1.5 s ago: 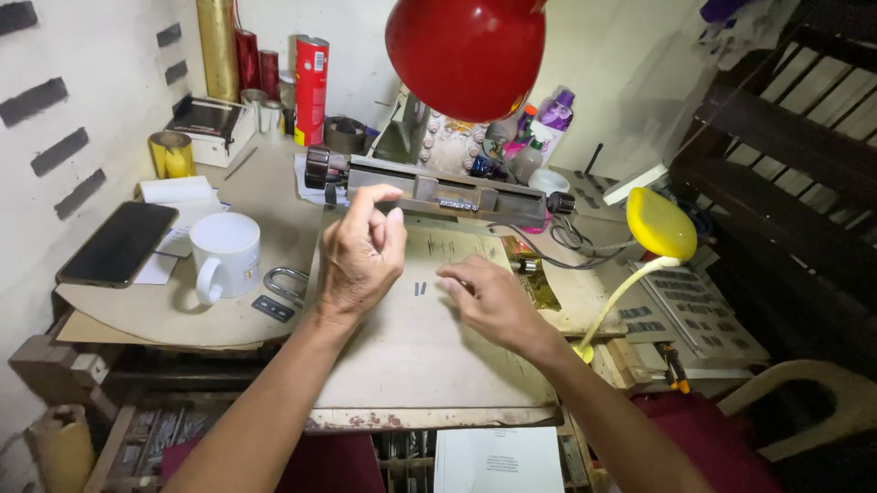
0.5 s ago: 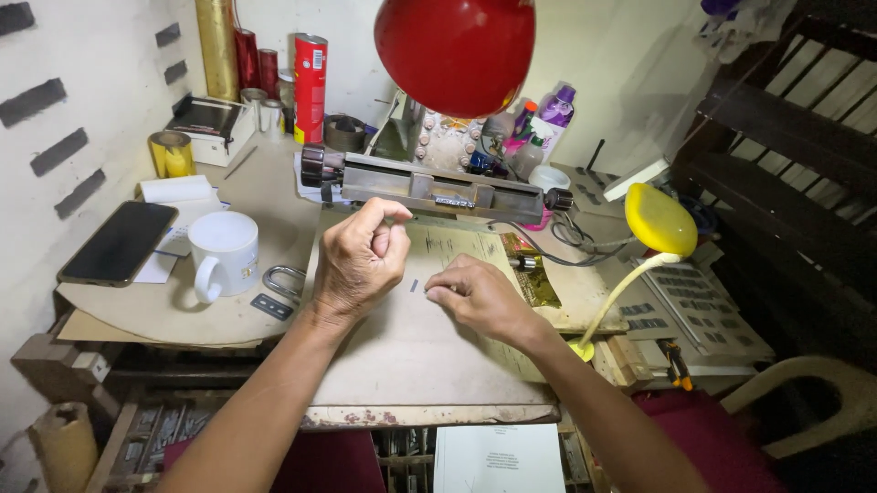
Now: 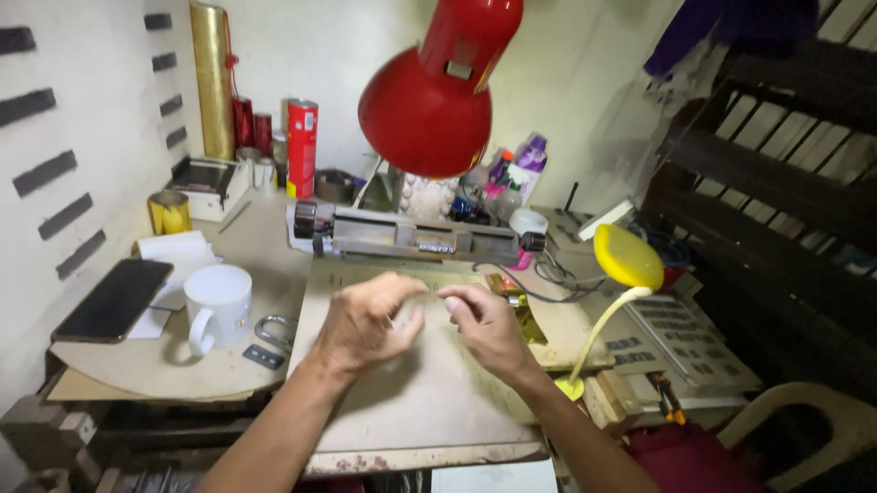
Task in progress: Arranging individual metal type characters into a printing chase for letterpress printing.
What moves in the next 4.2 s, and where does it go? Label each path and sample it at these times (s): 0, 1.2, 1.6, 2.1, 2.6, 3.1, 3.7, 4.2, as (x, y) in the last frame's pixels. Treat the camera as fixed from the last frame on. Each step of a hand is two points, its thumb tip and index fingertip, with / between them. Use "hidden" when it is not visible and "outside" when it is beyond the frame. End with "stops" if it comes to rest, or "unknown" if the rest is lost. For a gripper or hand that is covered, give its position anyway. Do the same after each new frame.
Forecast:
small metal type piece: (437, 294) (457, 250) (449, 250) (453, 249) (442, 244) hidden hidden hidden
small metal type piece: (402, 325) (402, 325) (402, 325) (402, 325) (402, 325) (402, 325) (405, 324) (449, 289)
left hand: (423, 306)/(425, 294) (411, 280)/(413, 240) (413, 285)/(414, 238) (415, 287)/(415, 239) (418, 291)/(422, 241) (395, 274)/(395, 228) (384, 276)/(397, 272) (437, 296)/(453, 283)
right hand: (449, 300)/(438, 291) (469, 252)/(463, 248) (456, 250)/(451, 247) (462, 250)/(457, 246) (451, 251)/(445, 248) (435, 316)/(427, 310) (408, 324)/(405, 323) (451, 296)/(439, 301)

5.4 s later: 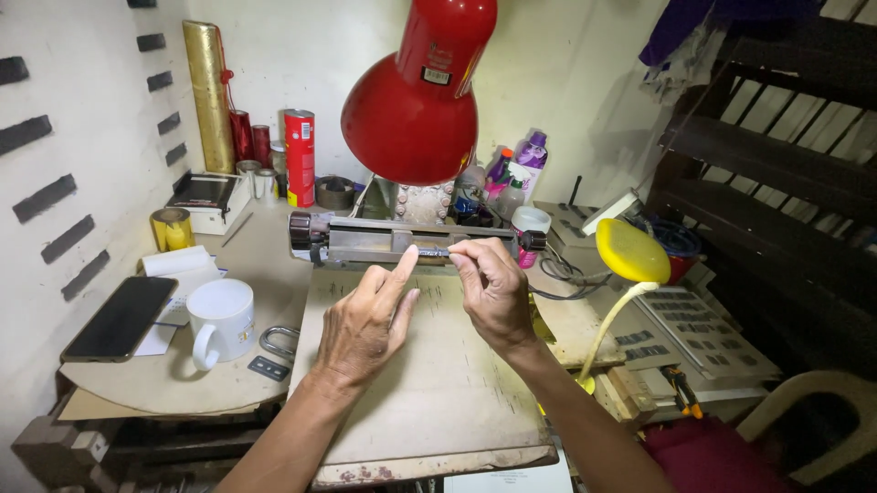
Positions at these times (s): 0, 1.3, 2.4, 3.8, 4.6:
right hand: (457, 253)/(453, 250) (443, 251)/(435, 251) (560, 223)/(548, 212) (539, 251)/(540, 230) (464, 274)/(464, 265)

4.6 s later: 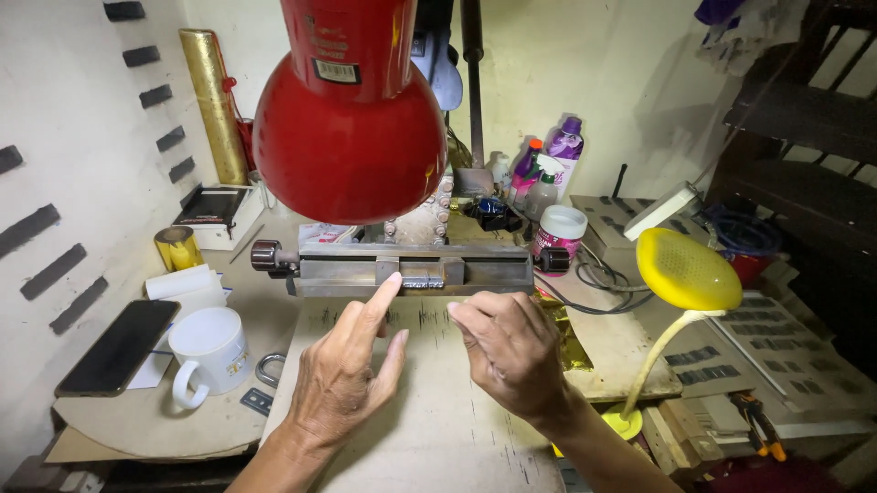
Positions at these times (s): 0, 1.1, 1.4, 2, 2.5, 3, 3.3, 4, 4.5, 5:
right hand: (459, 314)/(455, 305) (450, 296)/(437, 288) (467, 299)/(454, 285) (554, 264)/(545, 241) (559, 262)/(550, 245) (557, 284)/(554, 244) (559, 250)/(542, 242) (456, 325)/(455, 290) (434, 296)/(430, 284) (435, 295)/(431, 284)

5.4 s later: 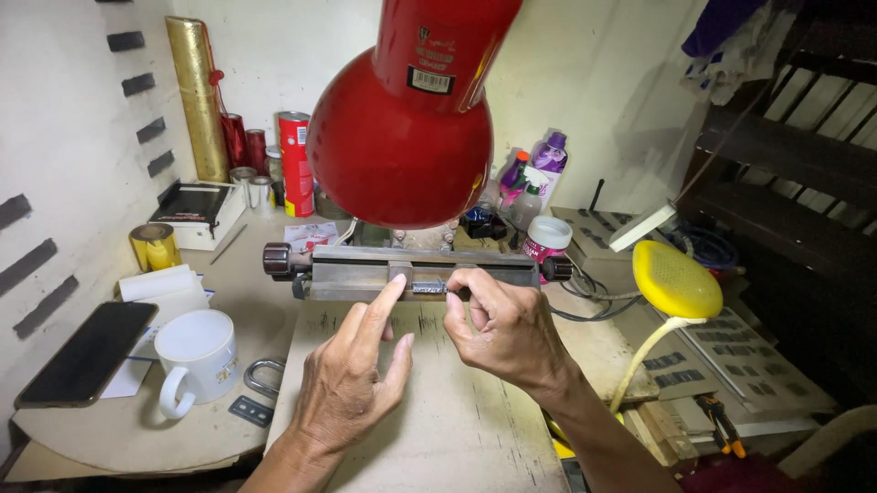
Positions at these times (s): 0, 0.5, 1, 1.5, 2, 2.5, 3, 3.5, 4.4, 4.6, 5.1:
small metal type piece: (448, 289) (447, 289) (447, 288) (447, 288) (443, 344) (446, 350) (436, 346) (432, 344) (430, 344) (429, 344) (441, 357)
left hand: (403, 342)/(401, 278) (402, 341)/(399, 278) (403, 342)/(399, 277) (403, 343)/(400, 278) (432, 352)/(436, 308) (436, 359)/(443, 359) (428, 350)/(427, 355) (422, 343)/(423, 352) (419, 341)/(416, 356) (418, 342)/(416, 356) (437, 357)/(425, 370)
right hand: (458, 299)/(454, 293) (457, 298)/(455, 296) (455, 296)/(446, 284) (458, 293)/(450, 291) (454, 354)/(450, 344) (465, 337)/(454, 327) (450, 291)/(447, 287) (448, 297)/(445, 293) (464, 306)/(461, 298) (462, 303)/(458, 295) (450, 375)/(447, 357)

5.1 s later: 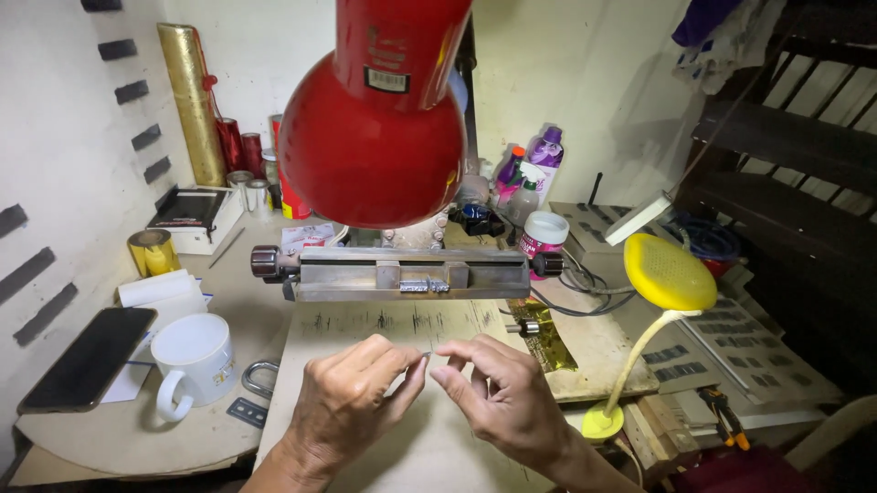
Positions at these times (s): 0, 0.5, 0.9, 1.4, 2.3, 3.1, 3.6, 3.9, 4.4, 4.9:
small metal type piece: (426, 355) (421, 353) (431, 360) (433, 355) (420, 346) (424, 344) (446, 228) (432, 243) (421, 249) (419, 250)
left hand: (422, 355)/(411, 368) (413, 353)/(408, 366) (429, 362)/(419, 371) (428, 357)/(418, 370) (416, 351)/(417, 356) (420, 351)/(420, 348) (434, 239)/(449, 236) (423, 253)/(428, 239) (409, 259)/(416, 247) (412, 262)/(414, 248)
right hand: (435, 373)/(433, 354) (464, 316)/(437, 292) (442, 378)/(442, 356) (441, 366)/(432, 354) (427, 356)/(418, 345) (430, 359)/(423, 345) (449, 241)/(440, 228) (439, 254)/(430, 240) (433, 260)/(422, 246) (433, 265)/(420, 251)

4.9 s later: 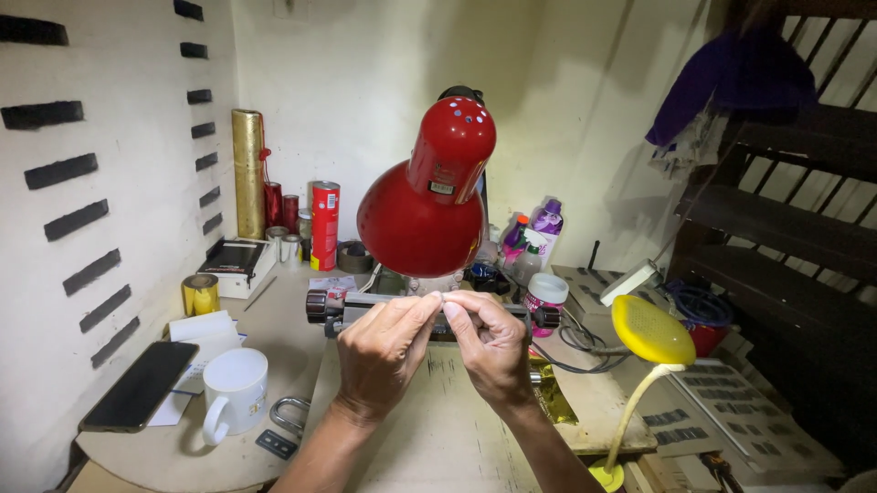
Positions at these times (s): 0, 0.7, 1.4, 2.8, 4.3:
left hand: (436, 305)/(438, 293) (438, 308)/(441, 302) (436, 315)/(442, 301) outside outside
right hand: (451, 308)/(441, 297) (450, 313)/(443, 304) (452, 317)/(445, 306) outside outside

